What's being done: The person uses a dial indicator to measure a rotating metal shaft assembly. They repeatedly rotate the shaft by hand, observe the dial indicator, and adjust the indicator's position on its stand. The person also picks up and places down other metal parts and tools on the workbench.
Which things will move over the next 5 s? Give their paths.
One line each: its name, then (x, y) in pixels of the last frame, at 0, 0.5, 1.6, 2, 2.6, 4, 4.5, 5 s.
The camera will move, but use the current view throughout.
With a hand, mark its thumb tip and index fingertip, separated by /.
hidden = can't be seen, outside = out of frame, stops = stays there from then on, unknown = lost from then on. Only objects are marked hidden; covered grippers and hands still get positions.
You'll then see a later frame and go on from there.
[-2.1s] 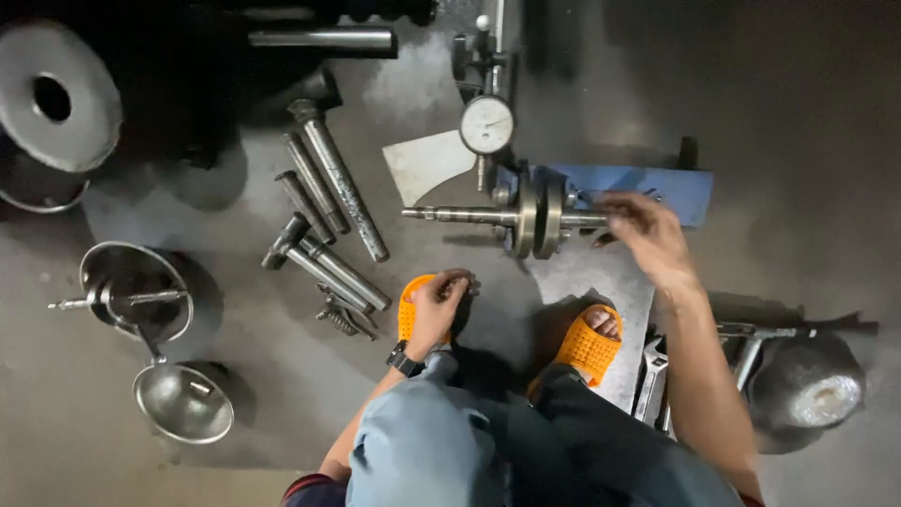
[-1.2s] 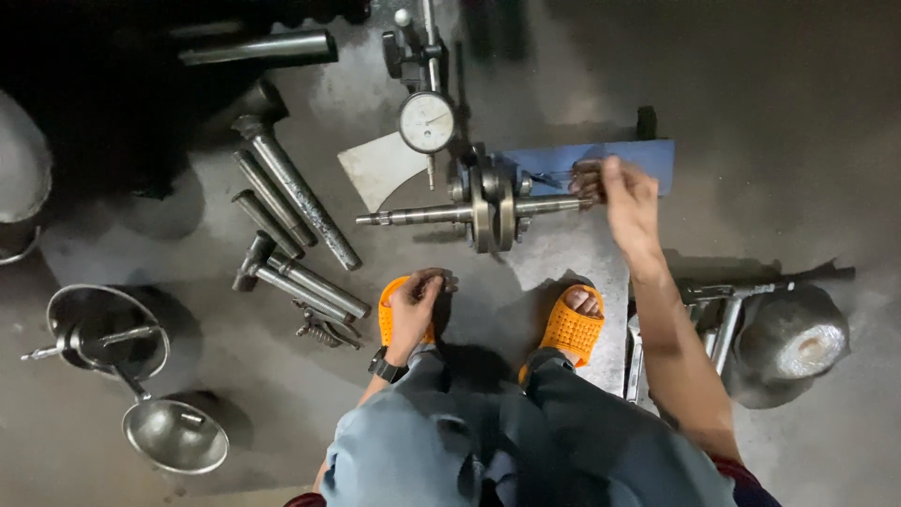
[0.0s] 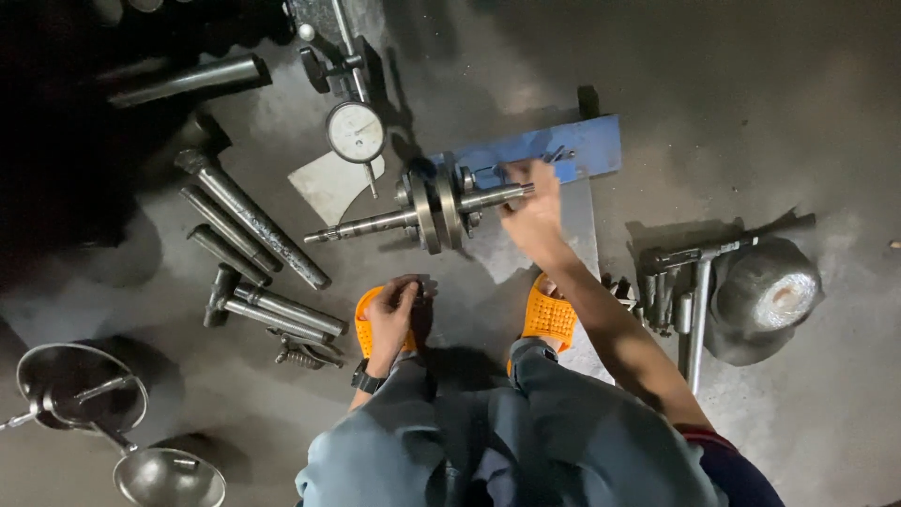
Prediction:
left hand: (415, 284)/(416, 280) (416, 278)/(416, 277) (370, 226)/(378, 227) (370, 225)/(378, 224) (368, 227)/(379, 227) (412, 267)/(421, 258) stops
right hand: (495, 200)/(508, 172) (533, 182)/(558, 167) (489, 203)/(462, 154) (471, 204)/(454, 156) (473, 199)/(454, 154) (514, 184)/(516, 214) (510, 179)/(513, 210) (501, 224)/(504, 167)

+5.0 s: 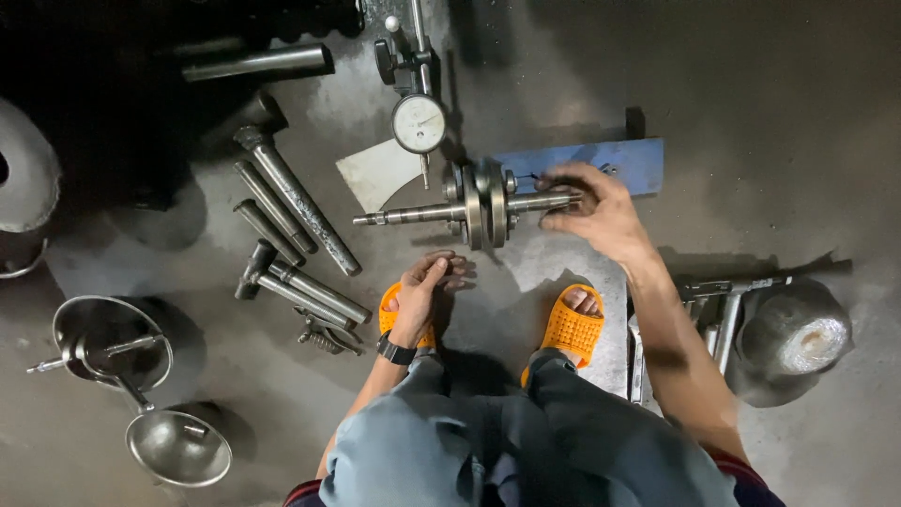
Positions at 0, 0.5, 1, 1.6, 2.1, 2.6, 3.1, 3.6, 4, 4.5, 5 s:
left hand: (444, 259)/(453, 253) (444, 258)/(453, 254) (443, 258)/(452, 254) (441, 257)/(450, 254) (440, 257)/(449, 254) (441, 257)/(449, 254) (442, 256)/(452, 254) (440, 256)/(450, 253) (443, 253)/(452, 252) (440, 254)/(449, 252) (391, 133)/(356, 98)
right hand: (541, 226)/(551, 171) (541, 216)/(547, 192) (539, 210)/(546, 200) (566, 182)/(566, 194) (540, 220)/(544, 185) (548, 208)/(558, 192) (549, 206)/(555, 199) (570, 164)/(568, 168) (521, 230)/(521, 242) (527, 185)/(549, 194) (599, 181)/(599, 169)

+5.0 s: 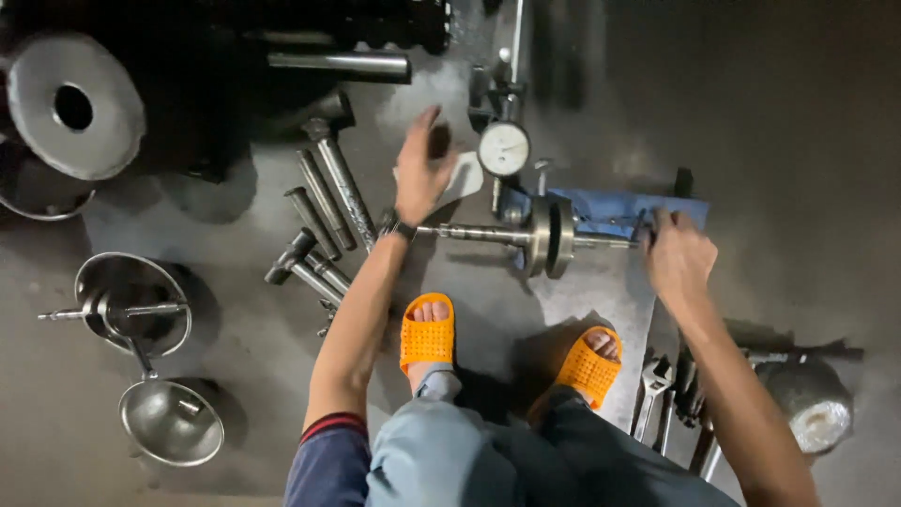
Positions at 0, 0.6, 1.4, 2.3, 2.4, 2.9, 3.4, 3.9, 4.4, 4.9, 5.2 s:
steel crankshaft with connecting rod: (549, 237) (558, 241) (554, 237) (552, 239) (553, 239) (551, 237) (554, 242) (548, 235) (555, 242) (548, 239) (566, 290)
dial indicator on magnetic stand: (501, 123) (496, 128) (480, 139) (478, 140) stops
left hand: (461, 151)/(438, 114) (492, 131)/(464, 61) (484, 133)/(456, 66) (477, 136)/(454, 67) (474, 132)/(454, 68) (479, 135)/(454, 68) (459, 144)/(447, 67) (470, 295)/(478, 286) (473, 298)/(481, 289) (489, 244)/(487, 250) (491, 269)/(495, 272)
right hand: (649, 234)/(651, 222) (667, 238)/(662, 228) (622, 246)/(616, 253) (633, 227)/(620, 265) (622, 242)/(618, 255) (623, 243)/(612, 240) (621, 258)/(620, 249) (639, 242)/(618, 228) (618, 261)/(620, 244) (600, 256)/(612, 246) (623, 312)/(639, 288)

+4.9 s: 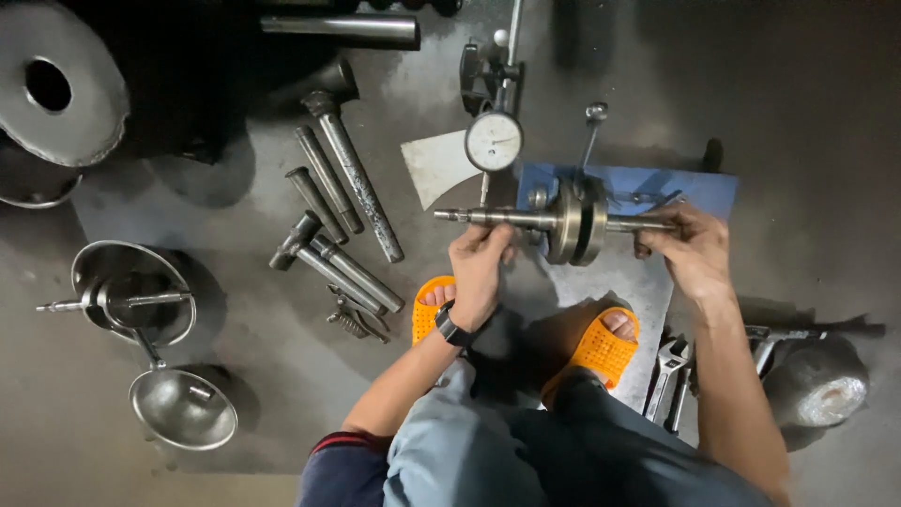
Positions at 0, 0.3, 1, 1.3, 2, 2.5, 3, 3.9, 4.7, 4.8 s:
steel crankshaft with connecting rod: (577, 221) (595, 270) (750, 332) (880, 381) outside (808, 396) (609, 256) (578, 225) stops
left hand: (509, 226)/(507, 233) (518, 257)/(521, 260) (810, 276)/(791, 278) (774, 300)/(775, 295) (741, 285)/(727, 270) (733, 382)/(761, 348) (529, 257)/(527, 252) (519, 230)/(513, 222) (515, 286)/(521, 273) (516, 284)/(520, 272)
right hand: (628, 236)/(640, 224) (653, 296)/(671, 270) (785, 324)/(735, 289) (856, 380)/outside outside (830, 464)/(867, 343) (661, 271)/(670, 249) (625, 242)/(630, 214) (638, 247)/(643, 222) (634, 251)/(642, 212)

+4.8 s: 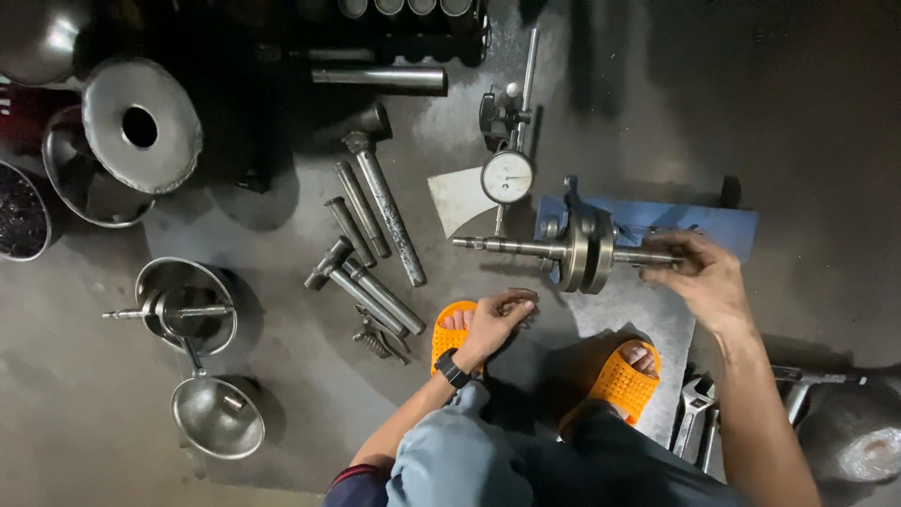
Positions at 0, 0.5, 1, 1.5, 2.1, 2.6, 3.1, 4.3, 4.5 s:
left hand: (531, 307)/(536, 295) (528, 303)/(535, 296) (447, 189)/(451, 180) (484, 151)/(486, 81) (487, 153)/(485, 83) (494, 154)/(483, 84) (487, 152)/(485, 83) (506, 302)/(511, 300) (516, 303)/(520, 302)
right hand: (644, 278)/(652, 241) (651, 272)/(652, 250) (663, 248)/(654, 259) (661, 259)/(659, 234) (667, 254)/(653, 246) (664, 256)/(652, 253) (668, 251)/(653, 264) (655, 268)/(655, 255) (650, 276)/(657, 248)

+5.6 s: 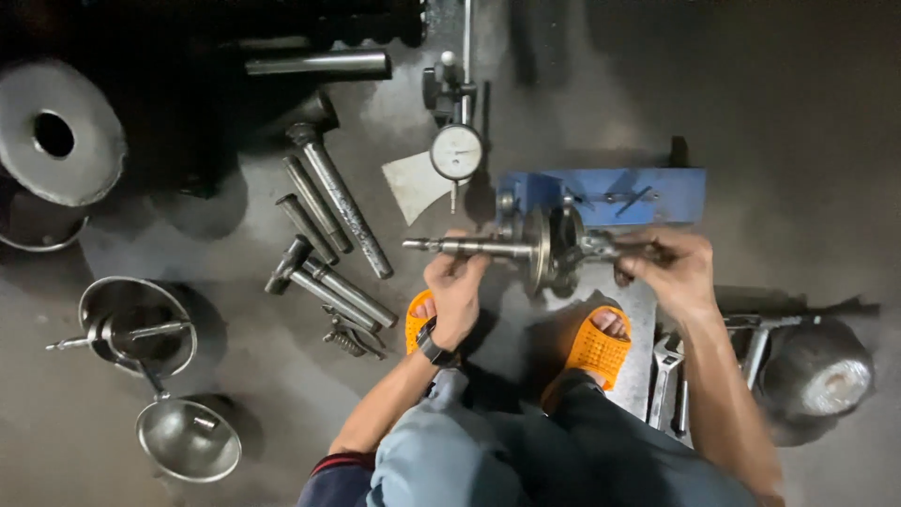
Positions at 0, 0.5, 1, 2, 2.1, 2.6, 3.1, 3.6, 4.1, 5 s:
steel crankshaft with connecting rod: (553, 251) (726, 307) outside (715, 328) (642, 296) (555, 243) (540, 232) stops
left hand: (491, 245)/(484, 255) (796, 273)/(793, 230) (704, 252)/(684, 223) (619, 304)/(628, 291) (534, 288)/(537, 281) (487, 252)/(490, 252) (479, 238)/(483, 250) (481, 261)/(483, 249) (490, 285)/(497, 272) (444, 252)/(446, 263)
right hand: (602, 262)/(615, 241) (690, 307)/(745, 281) outside (781, 388)/(761, 341) (718, 342)/(717, 294) (610, 253)/(612, 230) (587, 238)/(590, 221) (623, 225)/(607, 218) (607, 238)/(605, 224) (612, 253)/(606, 212)

